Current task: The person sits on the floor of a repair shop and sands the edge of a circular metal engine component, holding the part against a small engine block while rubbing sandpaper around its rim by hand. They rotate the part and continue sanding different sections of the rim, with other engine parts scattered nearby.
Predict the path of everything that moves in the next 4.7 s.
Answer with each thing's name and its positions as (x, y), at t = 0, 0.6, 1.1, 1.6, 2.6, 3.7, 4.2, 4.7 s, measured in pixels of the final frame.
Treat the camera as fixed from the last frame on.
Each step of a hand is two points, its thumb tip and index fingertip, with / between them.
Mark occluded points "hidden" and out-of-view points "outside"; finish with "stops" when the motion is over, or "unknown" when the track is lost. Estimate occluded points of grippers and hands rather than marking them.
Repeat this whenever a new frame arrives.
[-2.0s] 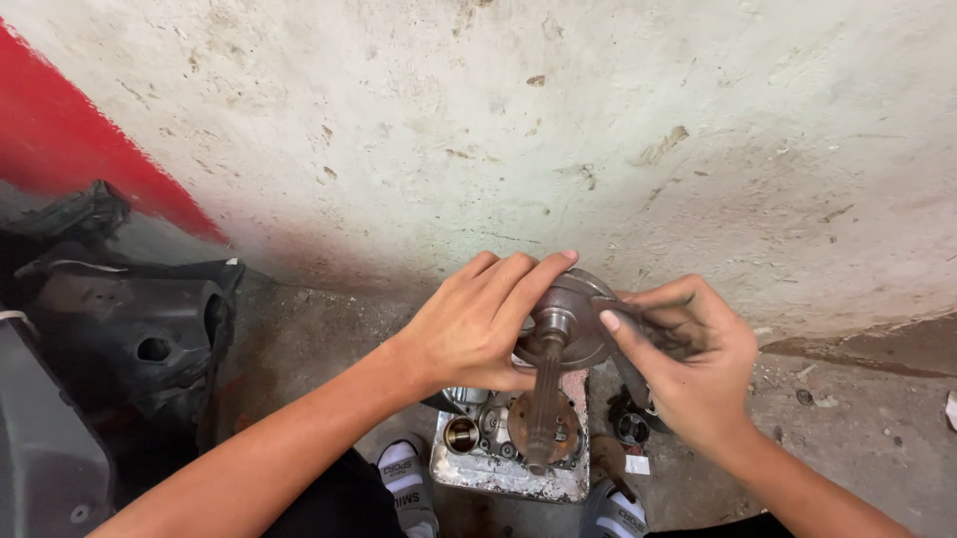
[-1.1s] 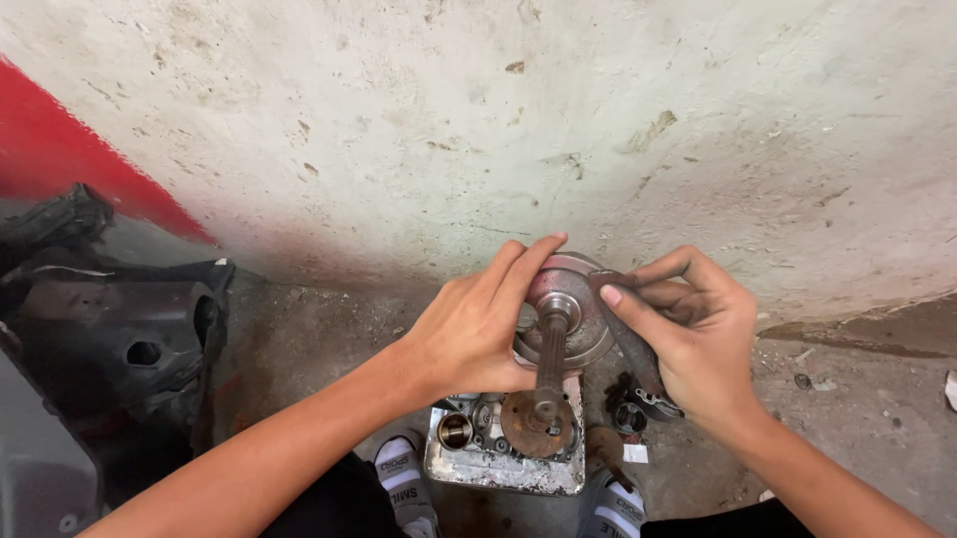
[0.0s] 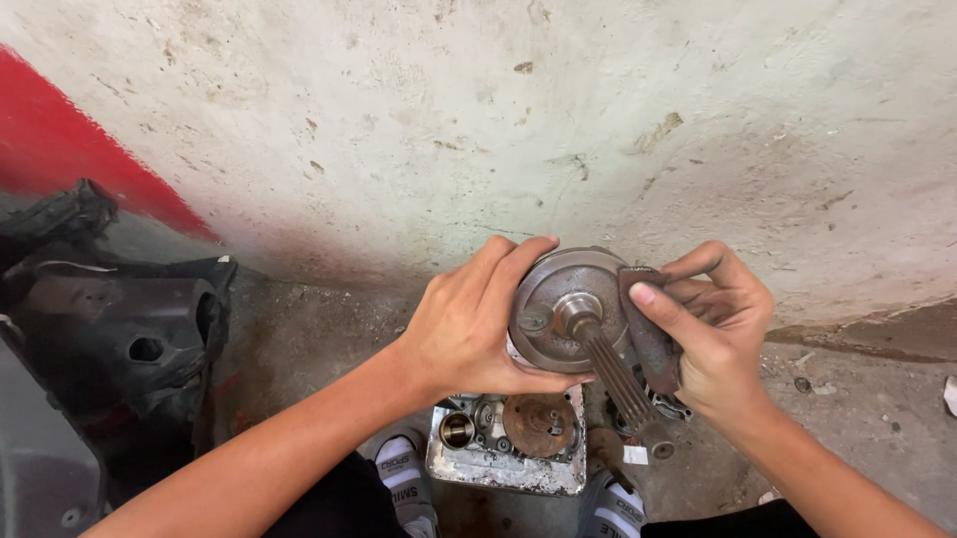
metal crankshaft with round flywheel and splined shaft: (574, 315) (563, 319) (565, 327) (570, 379) (564, 406) (562, 413) (549, 412) (548, 413)
folded dark sandpaper: (650, 332) (635, 343) (633, 348) (619, 405) (612, 415) (615, 415) (598, 409) (613, 385)
left hand: (581, 379)/(546, 237) (577, 374)/(554, 239) (579, 402)/(564, 251) (529, 436)/(551, 392) (552, 430)/(497, 359) (553, 437)/(545, 368) (553, 435)/(534, 368) (562, 425)/(534, 367)
right hand: (645, 290)/(665, 279) (629, 300)/(652, 295) (621, 305)/(637, 300) (601, 370)/(610, 368) (596, 386)/(600, 382) (596, 392)/(598, 385) (580, 390)/(584, 384) (594, 387)/(597, 363)

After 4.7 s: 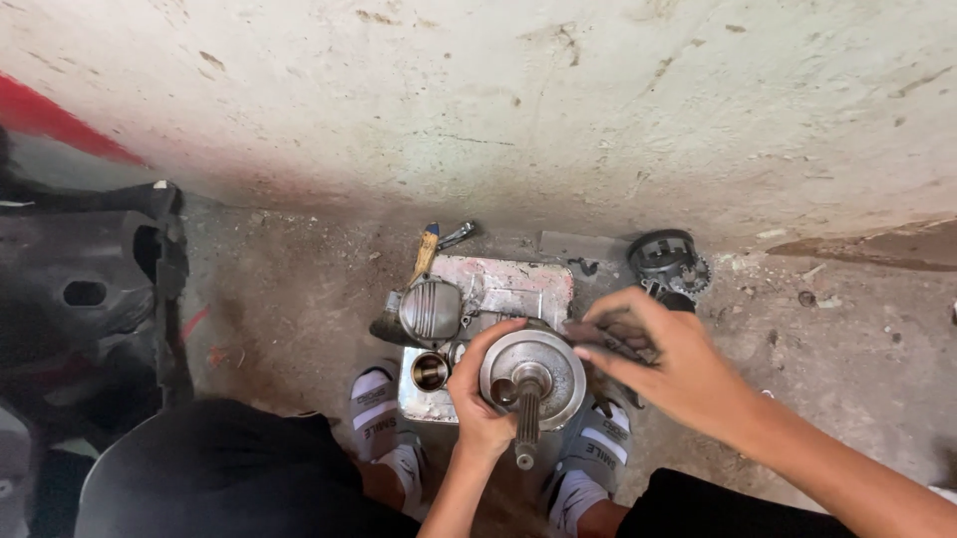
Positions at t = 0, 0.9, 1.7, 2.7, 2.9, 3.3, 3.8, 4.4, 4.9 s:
folded dark sandpaper: (610, 351) (608, 388) (594, 385) (590, 406) (598, 388) (599, 396) (592, 374) (584, 365) (590, 362)
left hand: (547, 402)/(515, 323) (538, 436)/(529, 328) (524, 434)/(528, 328) (533, 432)/(528, 332) (528, 434)/(526, 330) (533, 432)/(527, 332) (561, 431)/(521, 332) (537, 431)/(513, 330) (561, 430)/(531, 324)
right hand: (587, 354)/(591, 323) (610, 393)/(583, 370) (593, 436)/(566, 362) (609, 451)/(570, 406) (618, 427)/(583, 384) (607, 433)/(569, 404) (599, 405)/(562, 377) (574, 390)/(550, 356) (578, 387)/(556, 349)

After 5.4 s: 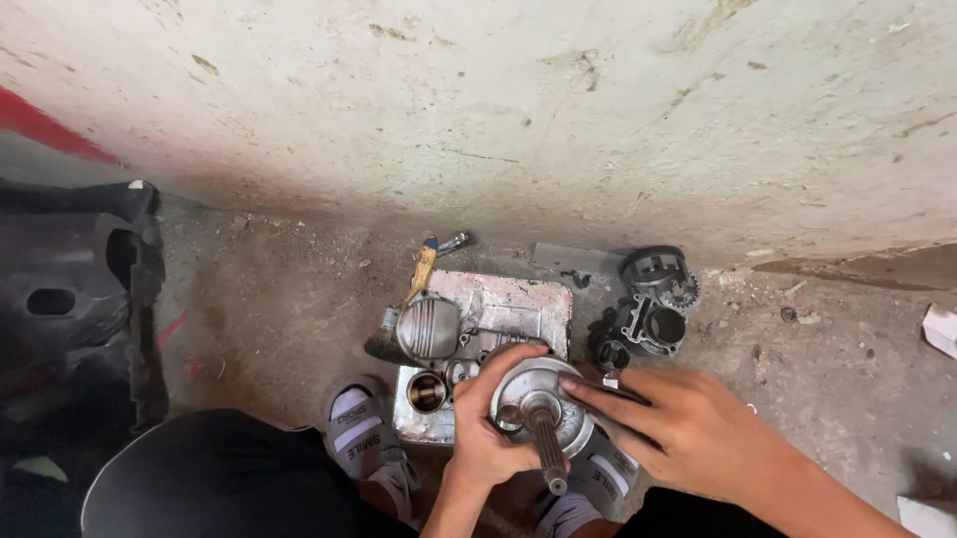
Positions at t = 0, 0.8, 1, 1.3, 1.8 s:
folded dark sandpaper: (601, 392) (588, 374) (602, 408) (600, 424) (611, 414)
right hand: (608, 429)/(568, 381) (601, 421)/(549, 368) (621, 450)/(566, 414) (618, 468)/(568, 435) (623, 452)/(580, 410)

